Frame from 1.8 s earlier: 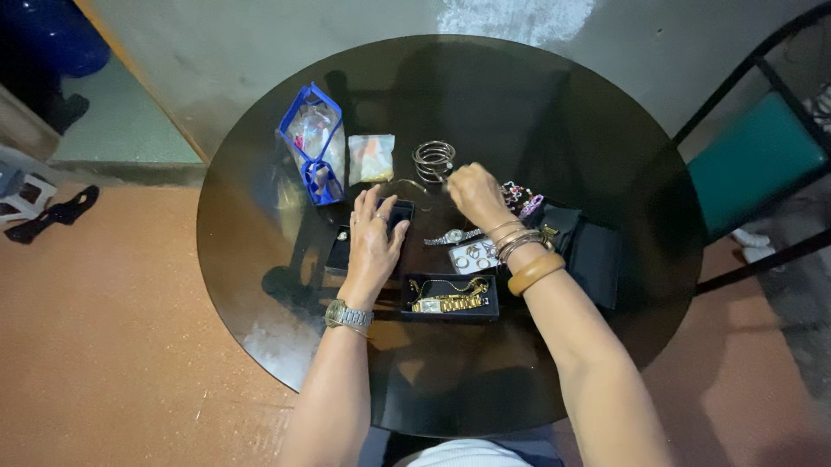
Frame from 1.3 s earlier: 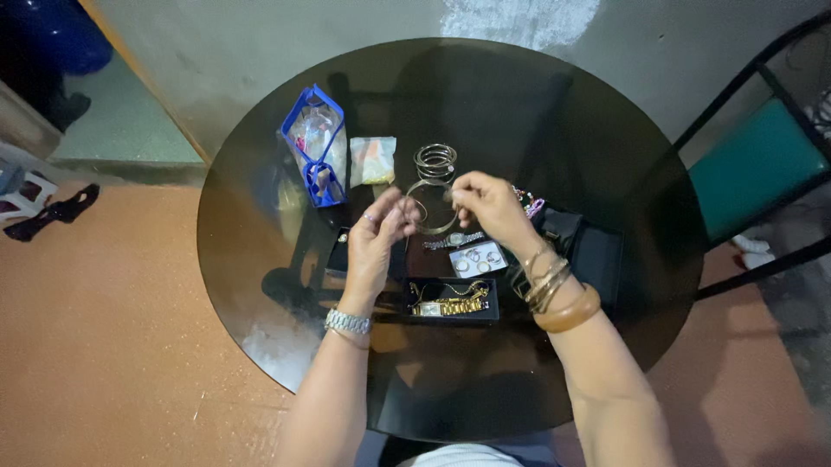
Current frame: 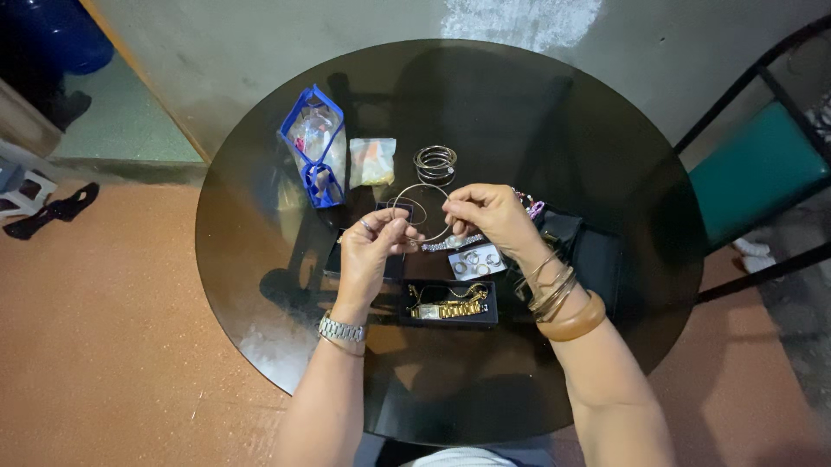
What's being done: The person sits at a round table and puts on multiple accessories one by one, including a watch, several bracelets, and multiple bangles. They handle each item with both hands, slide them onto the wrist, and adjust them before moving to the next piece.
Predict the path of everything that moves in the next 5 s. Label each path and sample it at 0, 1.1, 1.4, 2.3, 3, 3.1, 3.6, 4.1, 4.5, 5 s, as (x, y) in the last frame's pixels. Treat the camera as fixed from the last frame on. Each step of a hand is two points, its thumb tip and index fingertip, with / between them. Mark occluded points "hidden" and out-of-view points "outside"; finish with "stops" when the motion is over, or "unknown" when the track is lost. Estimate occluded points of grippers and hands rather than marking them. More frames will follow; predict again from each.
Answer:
thin gold bangle: (422, 213) (407, 244) (400, 256) (373, 293) hidden hidden hidden hidden hidden hidden
thin gold bangle: (406, 213) (406, 213) (406, 213) (406, 213) (408, 212) (406, 209) (423, 204) (431, 234) (424, 233) (423, 233)
left hand: (399, 220)/(405, 213) (416, 234)/(424, 198) (419, 233)/(413, 190) (400, 216)/(380, 178) (349, 204)/(344, 183) (350, 206)/(344, 185) (380, 210)/(376, 187) (399, 235)/(405, 234) (391, 224)/(398, 228) (394, 224)/(401, 224)
right hand: (451, 205)/(446, 208) (424, 259)/(419, 250) (411, 272)/(412, 257) (384, 285)/(373, 250) (420, 228)/(413, 212) (418, 227)/(411, 211) (446, 187)/(443, 182) (456, 214)/(449, 214) (452, 218)/(445, 217) (449, 214)/(441, 216)

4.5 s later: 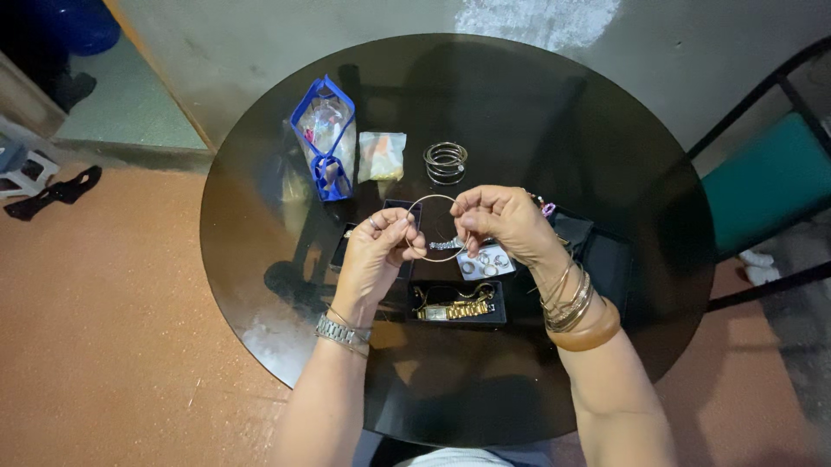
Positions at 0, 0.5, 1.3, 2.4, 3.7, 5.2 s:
thin gold bangle: (438, 228) (437, 228) (406, 243) (383, 277) hidden hidden
stack of thin metal bangles: (445, 162) (445, 162) (445, 162) (445, 162) (454, 199) (461, 201)
left hand: (401, 218)/(407, 221) (403, 218)/(410, 218) (412, 220)/(415, 204) (414, 225)/(379, 173) (386, 205)/(382, 183) (400, 214)/(407, 209)
right hand: (463, 214)/(456, 212) (461, 210)/(453, 211) (415, 262)/(407, 251) (399, 278)/(393, 246) (460, 217)/(462, 217) (452, 218)/(447, 206)

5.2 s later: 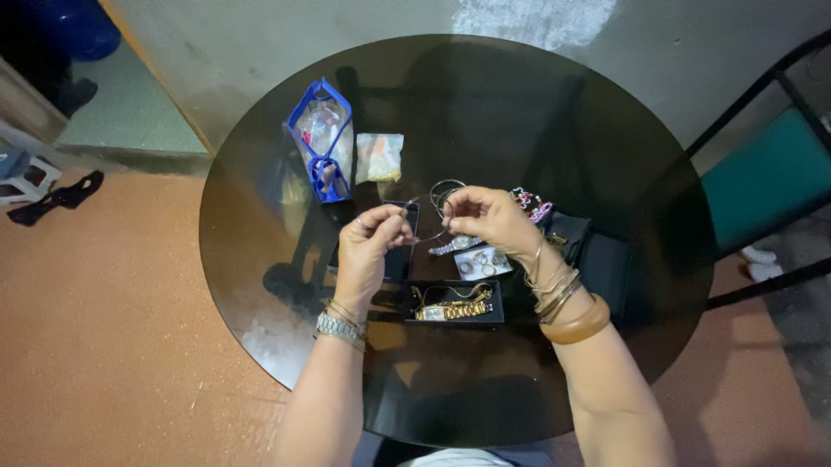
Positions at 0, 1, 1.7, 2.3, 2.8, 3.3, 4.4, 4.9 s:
thin metal bangle: (427, 218) (393, 244) (384, 274) hidden hidden hidden hidden hidden
left hand: (397, 216)/(404, 211) (414, 222)/(405, 181) (411, 226)/(388, 177) (380, 207)/(364, 180) (389, 212)/(384, 191) (391, 212)/(386, 191) (398, 218)/(408, 215) (410, 226)/(417, 221)
right hand: (449, 221)/(444, 209) (419, 255)/(412, 244) (403, 268)/(390, 229) (407, 260)/(402, 238) (458, 222)/(463, 219) (469, 201)/(471, 200) (462, 201)/(453, 205) (455, 201)/(452, 199)

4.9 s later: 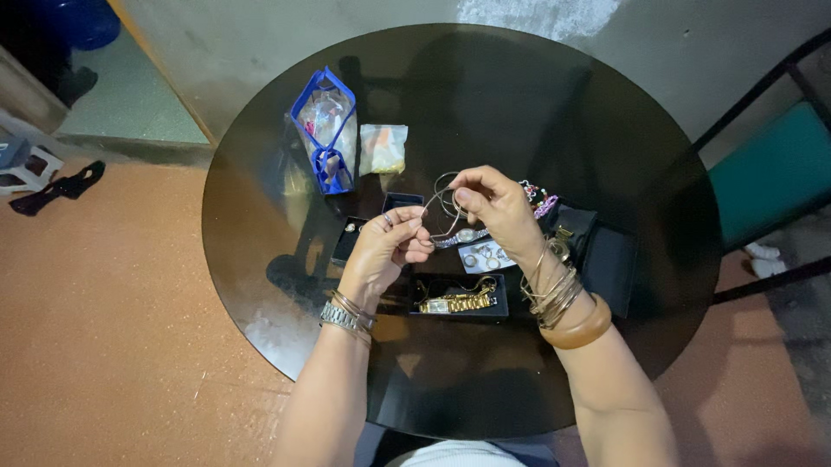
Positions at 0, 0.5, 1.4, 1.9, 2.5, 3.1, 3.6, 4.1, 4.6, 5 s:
thin angular metal bangle: (441, 213) (436, 219) (416, 222) (420, 259) hidden hidden hidden hidden hidden hidden
thin metal bangle: hidden hidden hidden hidden hidden (477, 170) (440, 203) (435, 207) (435, 205) (429, 209)
left hand: (415, 219)/(421, 213) (404, 214)/(407, 218) (404, 207)/(403, 203) (383, 209)/(410, 188) (367, 190)/(373, 179) (387, 201)/(393, 190) (409, 208)/(416, 204) (403, 209)/(410, 209) (407, 210)/(415, 212) (412, 212)/(418, 205)
right hand: (460, 193)/(457, 191) (457, 230)/(426, 211) (407, 234)/(408, 187) (388, 274)/(393, 226) (472, 200)/(471, 198) (487, 181)/(489, 178) (464, 186)/(457, 185) (461, 188)/(454, 179) (463, 219)/(428, 174) (442, 231)/(436, 167)

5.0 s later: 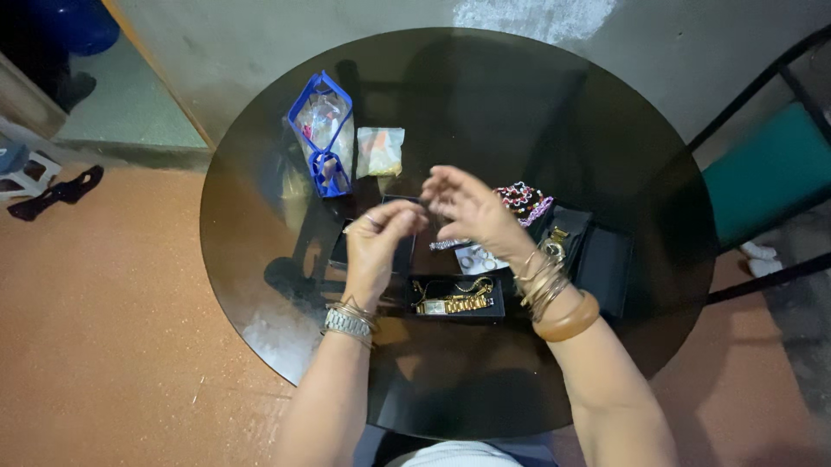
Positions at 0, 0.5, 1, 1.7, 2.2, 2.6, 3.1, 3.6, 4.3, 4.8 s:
thin metal bangle: (426, 211) (393, 250) (378, 274) hidden hidden hidden hidden hidden hidden hidden
thin metal bangle: hidden hidden hidden hidden (465, 201) (441, 199) (428, 208) (437, 203) (421, 245) hidden
left hand: (409, 215)/(415, 207) (413, 231)/(416, 190) (402, 213)/(408, 177) (382, 201)/(376, 176) (386, 203)/(389, 187) (398, 211)/(404, 193) (403, 212)/(408, 210) (405, 211)/(409, 205) (410, 236)/(405, 176) (427, 235)/(406, 177)
right hand: (438, 233)/(432, 169) (398, 282)/(393, 220) (393, 296)/(383, 230) (463, 220)/(464, 218) (475, 194)/(474, 195) (464, 189)/(457, 189) (465, 226)/(437, 170) (432, 237)/(431, 168) (402, 273)/(404, 251) (396, 295)/(382, 267)

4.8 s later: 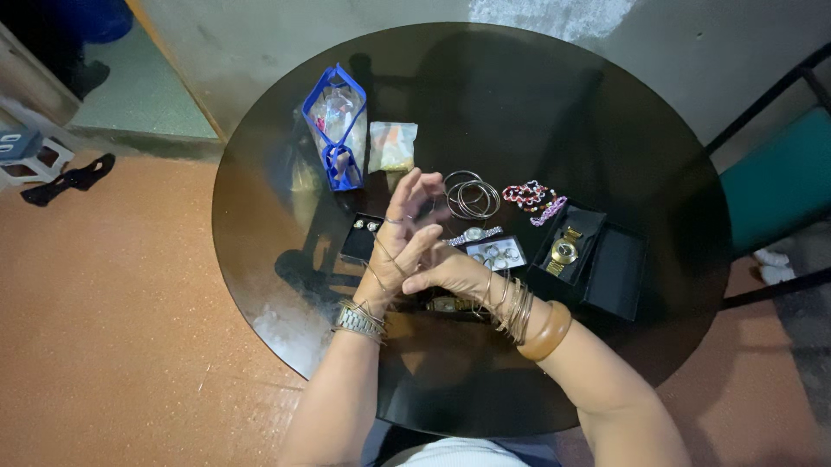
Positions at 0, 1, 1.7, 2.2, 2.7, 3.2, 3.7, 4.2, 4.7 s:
thin metal bangle: hidden hidden hidden hidden (483, 177) (450, 193) (432, 192) (443, 200) (428, 193)
left hand: (439, 230)/(419, 171) (378, 198)/(354, 169) (397, 197)/(400, 180) (400, 200)/(404, 184) (404, 202)/(406, 186) (426, 208)/(414, 181) (411, 199)/(416, 197) (417, 207)/(425, 205) (405, 202)/(413, 202)
right hand: (405, 289)/(391, 261) (392, 286)/(390, 275) (469, 215)/(473, 211) (472, 207)/(474, 207) (500, 175)/(500, 177) (478, 181)/(470, 182) (476, 178)/(474, 182) (469, 191)/(466, 178) (460, 199)/(455, 164)

